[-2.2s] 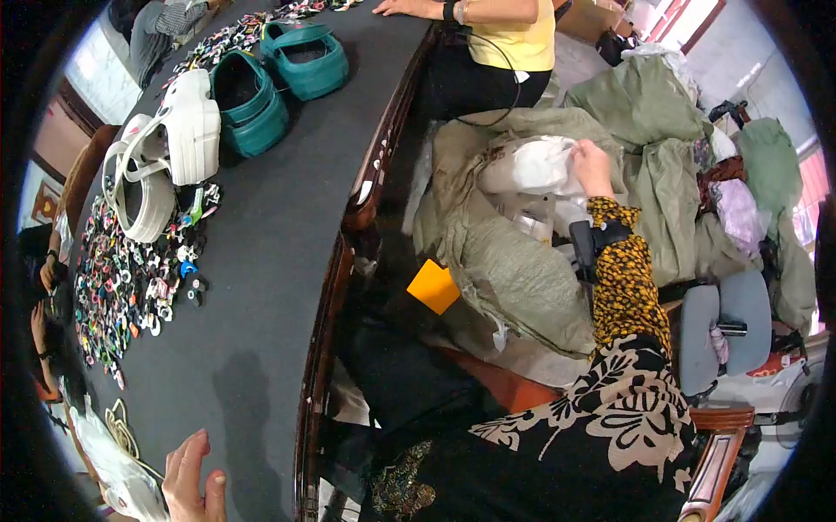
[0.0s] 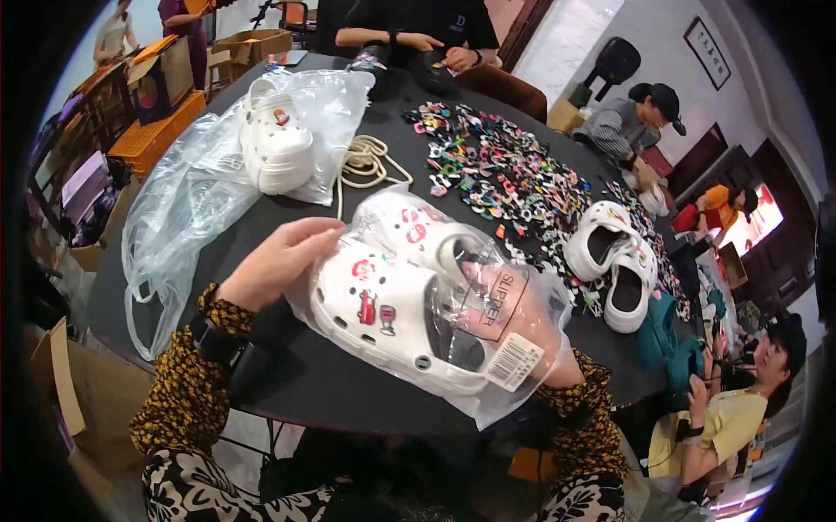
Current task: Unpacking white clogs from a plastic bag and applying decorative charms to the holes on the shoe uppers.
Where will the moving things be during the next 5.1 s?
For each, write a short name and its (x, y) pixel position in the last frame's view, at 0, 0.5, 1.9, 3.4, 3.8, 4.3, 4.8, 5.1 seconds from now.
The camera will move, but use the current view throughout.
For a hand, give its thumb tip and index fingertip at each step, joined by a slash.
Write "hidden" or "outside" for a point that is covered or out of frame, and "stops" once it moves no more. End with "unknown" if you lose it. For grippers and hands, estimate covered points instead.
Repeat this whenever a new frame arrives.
clear plastic slipper bag with barcode: (438, 307) (430, 302) (403, 311) (402, 312) (419, 311) (420, 308) (402, 304) (391, 301)
white clog with red car charm: (392, 320) (402, 330) (425, 374) (449, 358) (453, 354) (454, 348) (486, 370) (493, 368)
white clog with strawberry charm: (425, 235) (422, 243) (444, 285) (479, 281) stops
left hand: (332, 237)/(344, 230) (331, 238)/(348, 232) (286, 195)/(293, 200) (288, 217)/(291, 222) (334, 411)/(330, 353) (306, 369)/(312, 364) (286, 352)/(273, 326) (283, 278)/(271, 261)
right hand: (471, 316)/(467, 285) (460, 321)/(446, 292) (491, 343)/(479, 328) (516, 341)/(517, 321) (543, 357)/(553, 341) (550, 343)/(551, 339) (569, 354)/(572, 343) (543, 339)/(536, 325)

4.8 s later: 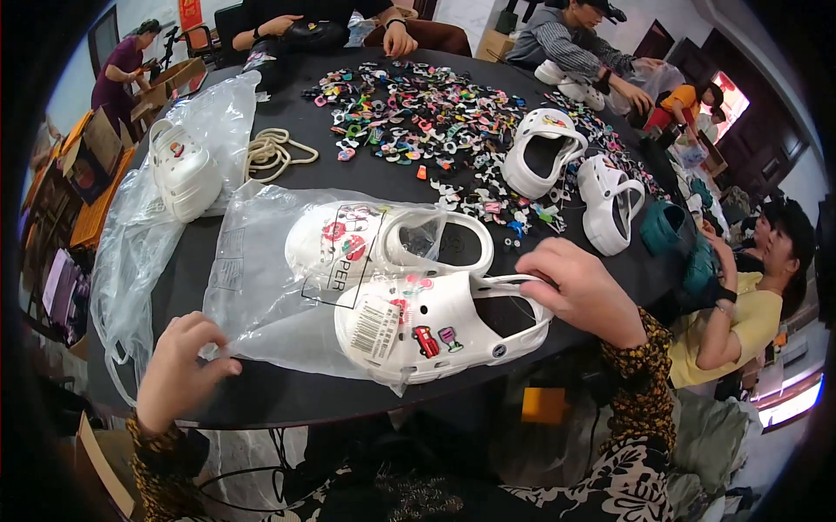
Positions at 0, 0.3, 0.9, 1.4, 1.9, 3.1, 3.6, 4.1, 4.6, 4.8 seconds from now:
clear plastic slipper bag with barcode: (327, 281) (322, 280) (310, 283) (304, 292) (309, 295) (326, 337) (316, 339) (317, 346) (319, 362) (315, 358)
white clog with red car charm: (438, 326) (440, 323) (431, 345) (414, 359) (433, 369) (441, 409) (440, 403) (438, 409) stops
white clog with strawberry charm: (385, 244) (385, 244) (380, 249) (370, 255) (391, 270) (397, 312) (386, 311) (385, 308) (381, 319) (380, 319)
left hand: (236, 362)/(217, 341) (215, 293)/(204, 281) (224, 269)/(211, 252) (230, 267)/(222, 267) (190, 238)/(190, 244) (331, 240)/(323, 237) (303, 226)/(284, 237) (355, 222)/(349, 218) (419, 246)/(419, 247) (403, 242)/(401, 242)
right hand: (529, 286)/(529, 273) (489, 277)/(476, 263) (461, 305)/(458, 296) (440, 331)/(403, 317) (458, 329)/(408, 322) (470, 388)/(452, 369) (463, 381)/(444, 362) (455, 385)/(447, 369) stops

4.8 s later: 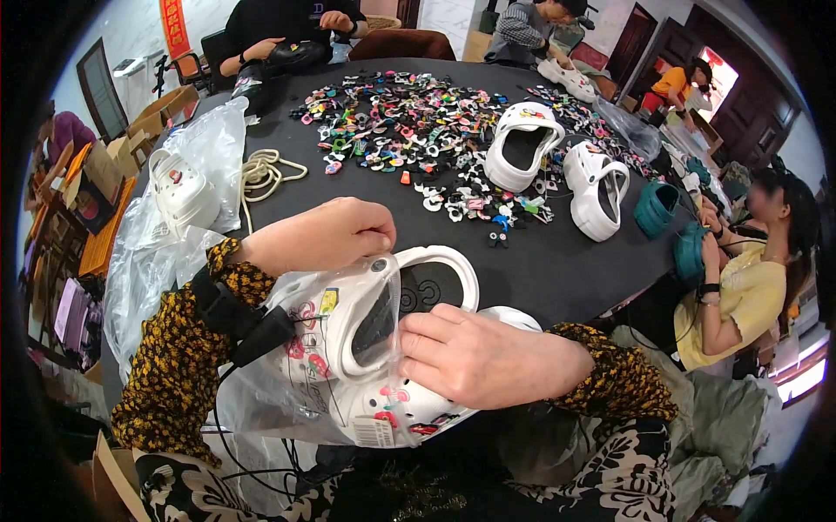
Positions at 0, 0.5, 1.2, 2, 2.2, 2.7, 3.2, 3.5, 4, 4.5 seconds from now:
clear plastic slipper bag with barcode: (307, 355) (299, 362) (299, 364) (293, 350) (297, 350) (271, 310) (235, 296) (228, 300) (138, 274) (128, 261)
white clog with red car charm: (421, 402) (420, 397) (418, 394) (420, 383) (419, 381) (435, 350) (467, 264) (464, 245) (393, 223) (393, 223)
white clog with strawberry charm: (363, 316) (358, 320) (358, 313) (351, 310) (355, 307) (383, 256) (428, 176) (431, 172) (407, 165) (407, 165)
left hand: (382, 244)/(382, 244) (364, 264)/(376, 261) (343, 305)/(345, 284) (193, 323)/(188, 322) (206, 317)/(203, 329) (164, 287)/(164, 303) (143, 294)/(149, 295) (165, 326)/(147, 282) (123, 369)/(84, 243) (86, 223)/(80, 134)
right hand: (432, 378)/(428, 364) (431, 373)/(416, 359) (434, 358)/(414, 351) (434, 326)/(403, 316) (432, 334)/(408, 324) (461, 299)/(442, 280) (494, 219)/(492, 203) (491, 205)/(483, 197) (251, 201)/(228, 109) (248, 244)/(243, 231)

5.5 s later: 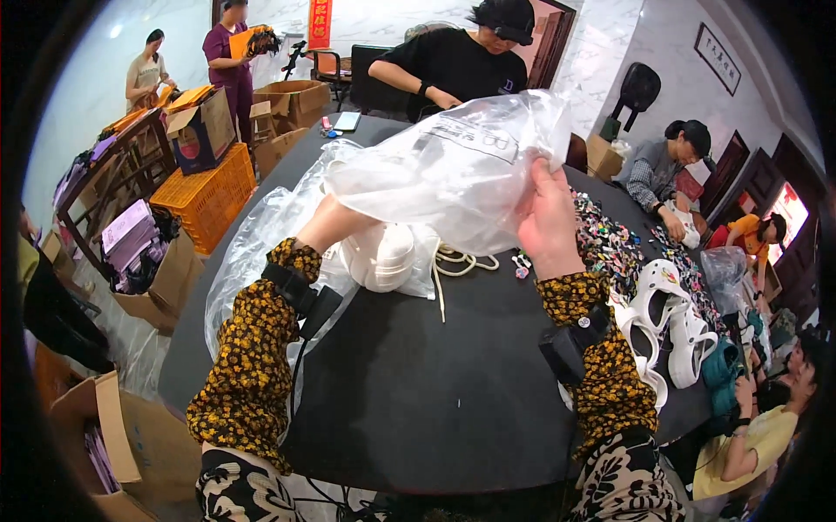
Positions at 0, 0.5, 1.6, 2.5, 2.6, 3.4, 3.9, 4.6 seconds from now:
clear plastic slipper bag with barcode: (451, 170) (403, 135) (400, 206) stops
white clog with red car charm: (640, 365) (640, 365) (640, 365) (624, 381) (624, 382) (523, 356) (546, 358) (534, 352)
white clog with strawberry charm: (624, 320) (624, 320) (624, 320) (600, 319) (600, 321) (569, 379) (561, 385) (561, 385)
white clog with a single small charm: (379, 251) (256, 212) (356, 218) stops
left hand: (387, 208)/(391, 188) (249, 195)/(243, 185) (349, 199)/(348, 167) (612, 407)/(629, 398) (609, 409)/(625, 401) (477, 377)/(497, 374) (501, 393)/(528, 384) (538, 384)/(520, 357)
right hand: (539, 159)/(533, 145) (476, 147)/(465, 137) (632, 198)/(624, 180) (636, 337)/(624, 329) (636, 339)/(624, 329) (594, 433)/(580, 407) (607, 410)/(598, 401) (644, 360)/(647, 357)

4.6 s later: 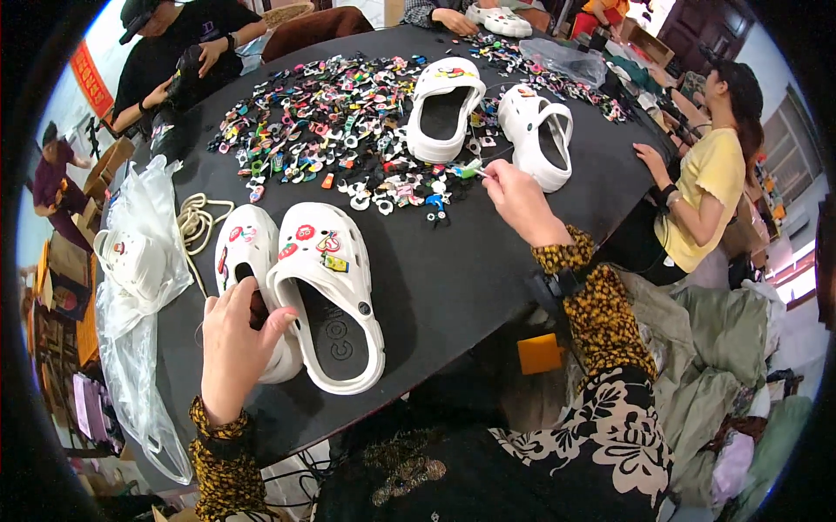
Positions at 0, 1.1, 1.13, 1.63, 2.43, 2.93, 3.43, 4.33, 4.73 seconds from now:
white clog with red car charm: (251, 287) (248, 282) (248, 283) (248, 281) (247, 279) (253, 277) (254, 269) (264, 259) (264, 259)
white clog with strawberry charm: (328, 294) (328, 294) (328, 294) (328, 294) (328, 294) (328, 294) (330, 298) (314, 312) (317, 310)
small pink charm: (481, 172) (376, 189) (369, 192) (321, 167) hidden hidden hidden hidden hidden
left hand: (291, 311)/(257, 294) (282, 306)/(266, 294) (282, 305)/(266, 294) (284, 306)/(264, 300) (284, 316)/(264, 298) (290, 311)/(271, 299) (284, 309)/(271, 300) (306, 351)/(285, 329) (317, 349)/(296, 323)
right hand: (486, 184)/(491, 178) (384, 203)/(385, 184) (377, 207)/(379, 188) (334, 174)/(329, 166) (409, 143)/(414, 133) (351, 163)/(348, 157) (349, 158)/(349, 156) (353, 178)/(334, 187) (348, 208)/(331, 203)

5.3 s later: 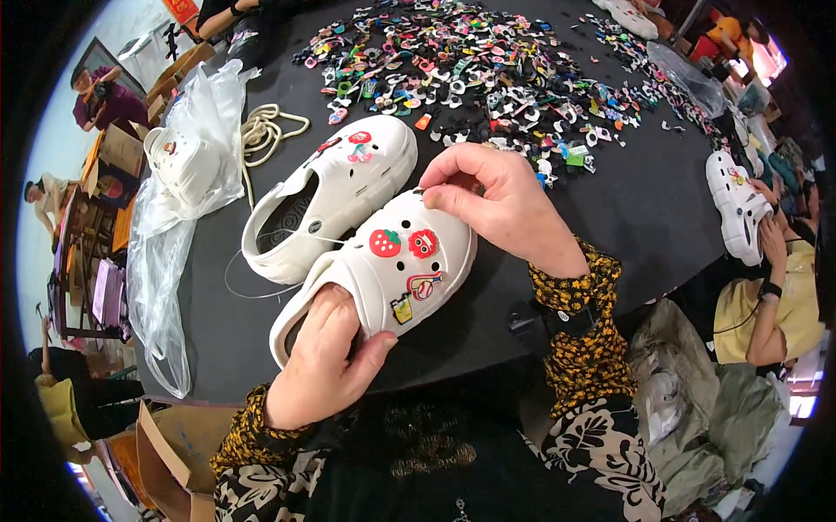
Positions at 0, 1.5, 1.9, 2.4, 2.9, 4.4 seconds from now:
white clog with strawberry charm: (385, 274) (351, 272) (351, 272) (348, 273) (348, 273) (358, 271)
small black and orange charm: (421, 191) (382, 234) stops
left hand: (383, 339)/(377, 292) (367, 303)/(364, 273) (369, 302)/(364, 275) (366, 301)/(363, 277) (363, 304)/(368, 275) (361, 290)/(376, 261)
right hand: (432, 198)/(427, 189) (397, 244)/(394, 227) (403, 240)/(399, 229) (402, 237)/(398, 226) (410, 243)/(391, 234) (421, 252)/(394, 244)

